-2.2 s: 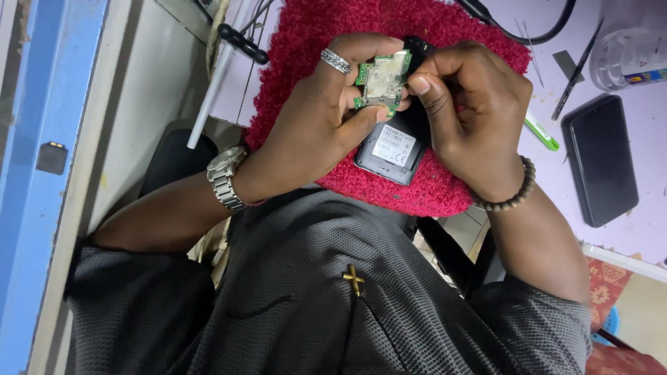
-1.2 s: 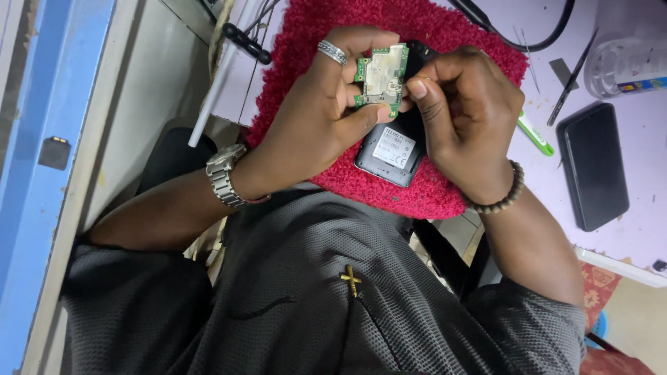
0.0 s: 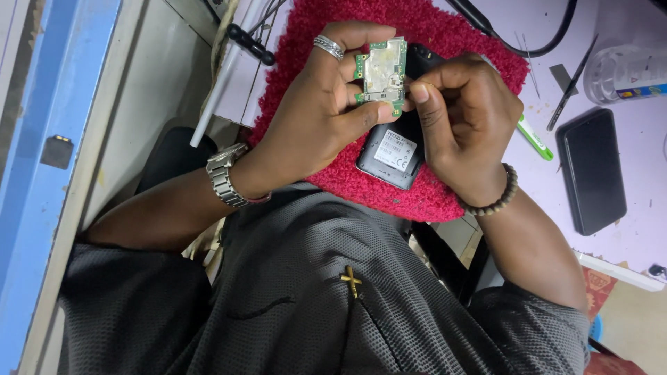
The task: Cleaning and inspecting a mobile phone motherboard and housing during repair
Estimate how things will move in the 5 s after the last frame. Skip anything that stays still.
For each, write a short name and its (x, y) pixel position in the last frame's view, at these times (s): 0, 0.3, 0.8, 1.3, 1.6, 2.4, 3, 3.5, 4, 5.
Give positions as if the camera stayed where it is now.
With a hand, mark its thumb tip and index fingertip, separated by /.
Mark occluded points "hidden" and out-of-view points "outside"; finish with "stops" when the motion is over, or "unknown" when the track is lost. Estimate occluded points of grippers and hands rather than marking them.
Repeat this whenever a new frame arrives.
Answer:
green phone motherboard with metal shields: (382, 75) (383, 76) (382, 74) (389, 73) (396, 81) (389, 88) (389, 89) (389, 88) (388, 85) (381, 61)
thin metal needle: (405, 85) (403, 87) (408, 79) hidden hidden hidden hidden hidden hidden (410, 108)
left hand: (395, 114)/(389, 36) (392, 116)/(389, 39) (392, 110)/(388, 38) (394, 111)/(397, 28) (393, 114)/(405, 31) (390, 120)/(394, 50) (387, 124)/(392, 53) (388, 124)/(394, 50) (388, 119)/(393, 42) (391, 97)/(378, 15)
right hand: (419, 83)/(424, 90) (413, 84)/(421, 93) (421, 77)/(427, 82) (426, 73)/(423, 76) (415, 86)/(426, 65) (403, 89)/(410, 100) (395, 86)/(403, 99) (397, 86)/(401, 99) (411, 84)/(407, 92) (510, 54)/(504, 67)

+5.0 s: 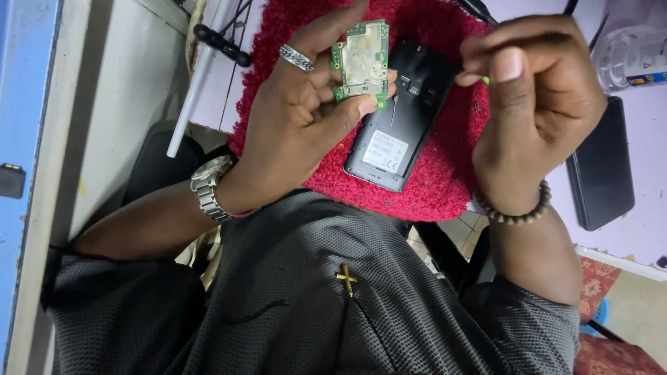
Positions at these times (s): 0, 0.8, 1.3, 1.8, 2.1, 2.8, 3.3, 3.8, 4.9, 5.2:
green phone motherboard with metal shields: (363, 63) (372, 69) (380, 85) (456, 53) (487, 39) (456, 57) (439, 66) (431, 72) (382, 103) (381, 105)
left hand: (375, 101)/(356, 11) (377, 109)/(366, 12) (378, 108)/(358, 1) (405, 268)/(435, 162) (399, 336)/(477, 330) (407, 310)/(458, 331) (202, 211)/(348, 67) (357, 180)/(335, 28) (375, 116)/(397, 84) (372, 115)/(391, 86)
right hand: (502, 54)/(497, 66) (363, 129)/(416, 22) (362, 121)/(400, 42) (444, 96)/(471, 6) (530, 52)/(435, 11) (472, 80)/(422, 66) (447, 91)/(419, 54) (441, 100)/outside (384, 132)/(422, 14) (382, 132)/(405, 28)

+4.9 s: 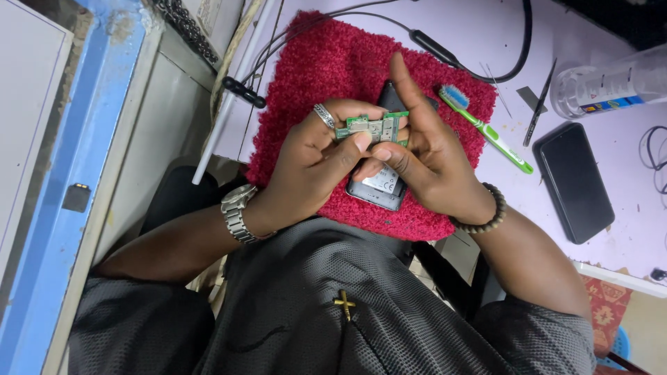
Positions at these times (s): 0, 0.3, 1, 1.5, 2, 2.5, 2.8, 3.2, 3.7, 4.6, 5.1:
green phone motherboard with metal shields: (373, 128) (373, 130) (379, 132) (380, 133) (380, 133) (378, 128) (375, 115) (370, 107) (361, 102) (373, 129) (373, 135)
thin metal needle: (386, 141) (386, 141) (386, 141) (386, 141) (386, 141) (386, 141) (386, 141) (386, 141) (390, 136) (399, 126) (391, 130)
left hand: (368, 137)/(384, 113) (366, 138)/(379, 115) (373, 144)/(387, 123) (372, 146)/(389, 122) (371, 146)/(389, 124) (370, 141)/(387, 120) (366, 122)/(377, 103) (358, 116)/(370, 89) (353, 117)/(363, 82) (367, 131)/(382, 111) (370, 132)/(385, 116)
right hand: (376, 151)/(400, 61) (374, 152)/(387, 72) (382, 140)/(369, 109) (381, 140)/(371, 112) (381, 140)/(371, 113) (381, 137)/(370, 105) (525, 83)/(551, 52) (405, 135)/(411, 123) (387, 143)/(393, 140) (418, 129)/(415, 135) (403, 132)/(409, 134)

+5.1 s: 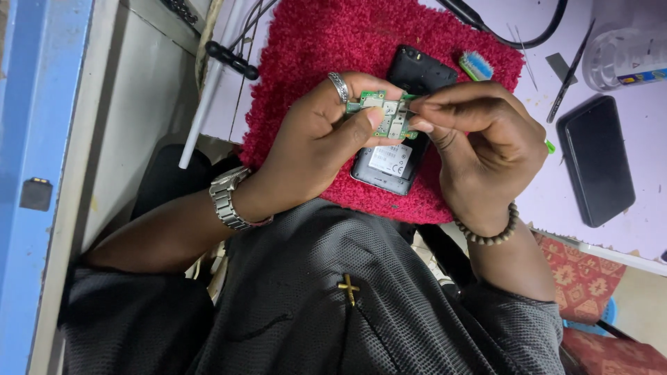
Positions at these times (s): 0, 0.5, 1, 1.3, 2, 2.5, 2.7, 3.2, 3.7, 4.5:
thin metal needle: (406, 110) (402, 114) (400, 114) (398, 114) (396, 113) stops
right hand: (420, 113)/(428, 116) (417, 123)/(418, 126) (415, 122)/(416, 125) (415, 121)/(417, 123) (403, 122)/(414, 116) stops

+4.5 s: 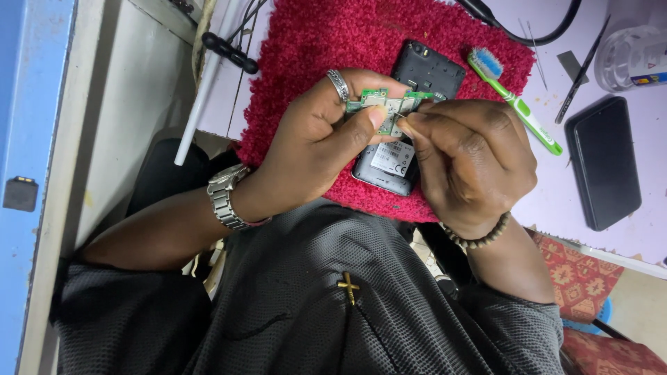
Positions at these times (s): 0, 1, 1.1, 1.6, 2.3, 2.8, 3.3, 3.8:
right hand: (413, 123)/(416, 118) (407, 123)/(418, 120) (401, 122)/(419, 124) (391, 130)/(405, 136) (397, 125)/(412, 139) (400, 127)/(417, 146) (387, 134)/(402, 138) (395, 132)/(403, 129)

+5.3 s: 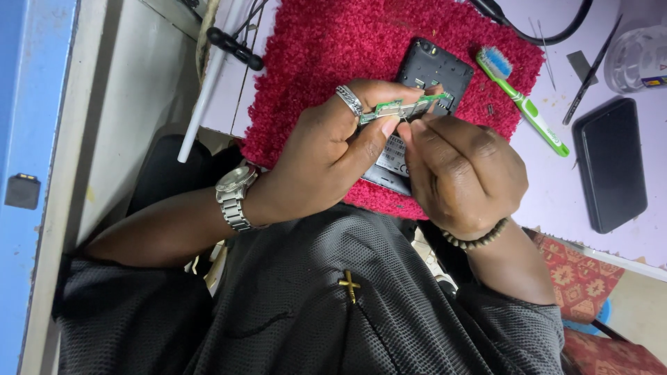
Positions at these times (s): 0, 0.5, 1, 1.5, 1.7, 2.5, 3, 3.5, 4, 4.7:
thin metal needle: (404, 118) (408, 114) (411, 110) (410, 110) (409, 111) (413, 118) (410, 117) (410, 116) (434, 117) (466, 124)
left hand: (396, 122)/(416, 91) (398, 125)/(420, 99) (399, 126)/(418, 100) (399, 130)/(419, 102) (398, 129)/(417, 101) (398, 134)/(426, 105) (398, 129)/(427, 103) (398, 131)/(427, 103) (396, 119)/(419, 90) (392, 118)/(415, 90)
right hand: (405, 128)/(419, 128) (414, 131)/(429, 136) (417, 120)/(430, 115) (415, 121)/(427, 116) (413, 123)/(423, 115) (414, 125)/(424, 134) (409, 122)/(419, 134) (409, 124)/(419, 134) (438, 128)/(452, 121) (492, 142)/(468, 117)

